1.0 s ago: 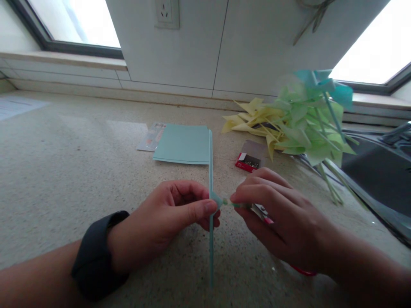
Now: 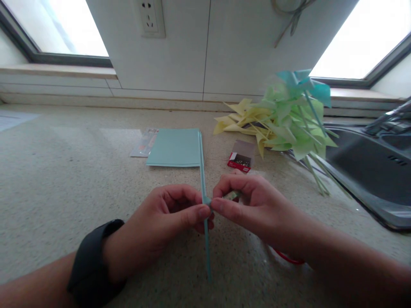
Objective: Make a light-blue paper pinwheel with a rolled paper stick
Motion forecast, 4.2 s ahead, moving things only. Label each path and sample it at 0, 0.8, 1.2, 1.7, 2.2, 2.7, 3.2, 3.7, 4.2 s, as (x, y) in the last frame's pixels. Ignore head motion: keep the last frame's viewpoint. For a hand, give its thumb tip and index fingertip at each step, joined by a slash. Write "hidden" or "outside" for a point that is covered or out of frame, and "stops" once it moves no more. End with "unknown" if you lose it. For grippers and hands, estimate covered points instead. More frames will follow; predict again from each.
light-blue rolled paper stick: (205, 206) (204, 204) (206, 205) (206, 203) (207, 204) (209, 201) stops
left hand: (212, 208)/(207, 212) (212, 205)/(214, 199) (216, 211)/(221, 192) (216, 213)/(217, 186) (214, 215)/(220, 185) (216, 214)/(204, 182) (220, 210)/(216, 211) (218, 210)/(224, 215) (217, 208)/(221, 215)
right hand: (208, 203)/(214, 209) (203, 199)/(211, 203) (205, 194)/(209, 200) (204, 194)/(209, 199) (202, 198)/(204, 198) (203, 198)/(211, 203) (212, 192)/(206, 200) (210, 193)/(207, 203) (213, 189)/(205, 203)

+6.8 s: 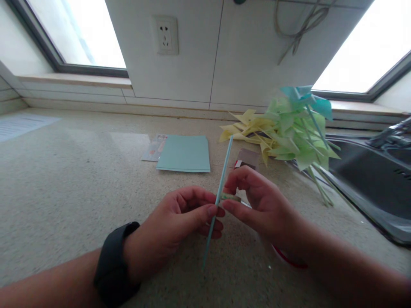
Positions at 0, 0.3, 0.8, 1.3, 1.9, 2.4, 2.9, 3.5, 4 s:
light-blue rolled paper stick: (218, 203) (216, 205) (211, 209) (212, 213) (212, 216) (210, 222) (212, 225) (214, 223) (215, 229)
small roll of clear tape: (231, 198) (231, 196) (227, 204) (226, 204) (231, 207) (233, 221) (233, 223) (236, 228) (238, 236)
red-handled scissors: (281, 256) (281, 256) (281, 256) (281, 256) (269, 218) (282, 208) (269, 209) (265, 211) (265, 214)
left hand: (222, 208)/(218, 205) (221, 208)/(217, 198) (219, 203)/(216, 208) (219, 205)/(215, 212) (219, 202)/(214, 208) (222, 207)/(214, 214) (223, 213)/(218, 211) (226, 213)/(224, 212) (226, 221)/(228, 220)
right hand: (222, 202)/(226, 194) (224, 199)/(225, 199) (221, 203)/(220, 206) (235, 204)/(241, 197) (288, 222)/(296, 227) (289, 221)/(288, 213) (269, 216)/(281, 200) (266, 219)/(264, 210) (267, 216)/(273, 215)

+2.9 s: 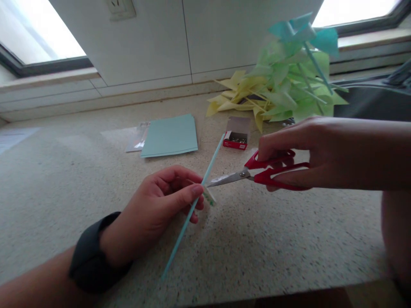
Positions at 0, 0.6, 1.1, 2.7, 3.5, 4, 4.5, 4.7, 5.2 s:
light-blue rolled paper stick: (195, 202) (197, 200) (199, 205) (189, 186) (184, 193) (183, 193) (197, 192) (196, 193) (200, 186)
small roll of clear tape: (209, 196) (211, 201) (212, 209) hidden hidden (222, 154) (226, 149) stops
red-handled scissors: (256, 174) (251, 176) (253, 181) (249, 163) (262, 159) stops
left hand: (205, 188)/(202, 187) (209, 187)/(209, 186) (210, 195)/(213, 194) (191, 176)/(197, 177) (192, 181)/(190, 186) (190, 180)/(191, 183) (196, 181)/(196, 177) (196, 179)/(198, 169) (199, 180)/(198, 185)
right hand: (260, 182)/(272, 162) (257, 185)/(255, 176) (259, 182)/(266, 179) (246, 162)/(248, 162) (209, 202)/(212, 207) (233, 155)/(227, 157) (222, 157)/(219, 160) (199, 182)/(203, 190) (188, 182)/(206, 186)

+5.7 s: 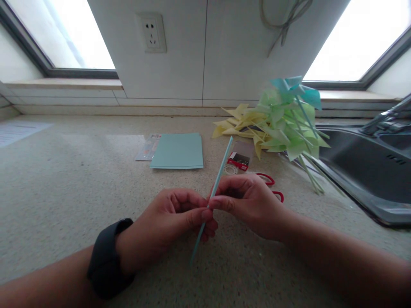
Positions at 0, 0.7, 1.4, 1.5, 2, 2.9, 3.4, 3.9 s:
light-blue rolled paper stick: (211, 201) (211, 199) (218, 185) (203, 193) (177, 194) (175, 187) (173, 183) (173, 184)
left hand: (214, 212)/(213, 215) (213, 205)/(213, 212) (182, 191)/(181, 184) (166, 191)/(166, 184) (148, 186)/(150, 181) (145, 180)/(145, 179) (141, 176)/(143, 173) (122, 166)/(130, 162)
right hand: (204, 204)/(212, 207) (216, 192)/(211, 187) (241, 163)/(241, 164) (235, 172)/(236, 170) (232, 177)/(231, 175) (233, 175)/(234, 169) (229, 173)/(229, 173) (218, 175)/(217, 176)

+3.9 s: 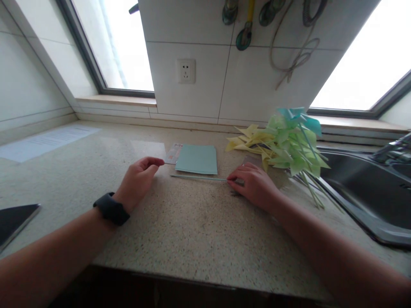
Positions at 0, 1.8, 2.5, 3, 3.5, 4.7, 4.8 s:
light-blue square paper sheet: (197, 159) (198, 158) (199, 153) (178, 203) (185, 213) (205, 211) (205, 211)
left hand: (159, 166)/(163, 163) (166, 175)/(165, 167) (167, 166)/(167, 165) (176, 168)/(184, 187) (183, 195)/(192, 193) (199, 219)/(207, 203) (200, 217)/(207, 206)
right hand: (230, 182)/(229, 182) (211, 175)/(210, 169) (223, 160)/(221, 160) (203, 231)/(199, 233) (200, 239)/(200, 231) (209, 200)/(212, 202) (209, 200)/(212, 203)

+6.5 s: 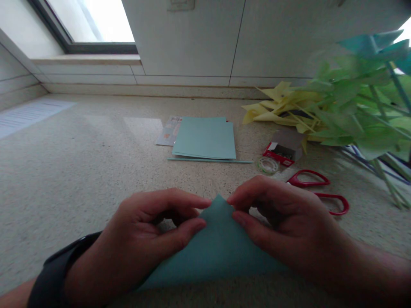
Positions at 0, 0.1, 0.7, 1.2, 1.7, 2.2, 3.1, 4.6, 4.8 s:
left hand: (200, 223)/(206, 207) (200, 223)/(208, 208) (197, 225)/(209, 210) (198, 222)/(211, 205) (196, 227)/(210, 209) (198, 228)/(217, 207) (197, 231)/(216, 210) (196, 230)/(217, 213) (196, 227)/(217, 209)
right hand: (235, 213)/(230, 209) (234, 215)/(230, 211) (235, 216)/(230, 212) (236, 215)/(230, 209) (238, 214)/(227, 207) (237, 216)/(225, 207) (235, 220)/(225, 209) (237, 220)/(225, 209) (239, 220)/(226, 209)

